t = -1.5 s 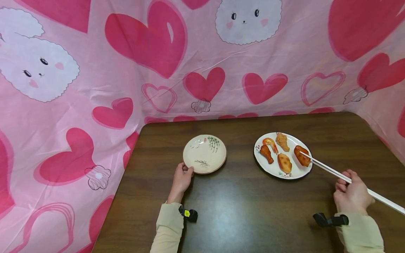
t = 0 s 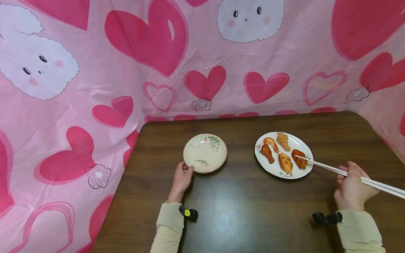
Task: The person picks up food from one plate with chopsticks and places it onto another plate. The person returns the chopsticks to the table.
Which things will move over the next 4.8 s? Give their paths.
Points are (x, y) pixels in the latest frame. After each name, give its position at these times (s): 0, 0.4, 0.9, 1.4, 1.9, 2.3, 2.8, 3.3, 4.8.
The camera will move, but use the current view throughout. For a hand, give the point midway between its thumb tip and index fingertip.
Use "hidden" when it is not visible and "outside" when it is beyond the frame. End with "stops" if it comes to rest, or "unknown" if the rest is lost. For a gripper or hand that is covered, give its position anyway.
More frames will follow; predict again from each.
pair of white chopsticks: (352, 176) (352, 173) (352, 170) (355, 169) (354, 169) (346, 169) (291, 175) (272, 188) (249, 198)
right hand: (354, 162) (353, 156) (351, 154) (357, 153) (355, 153) (337, 151) (279, 166) (259, 187) (247, 202)

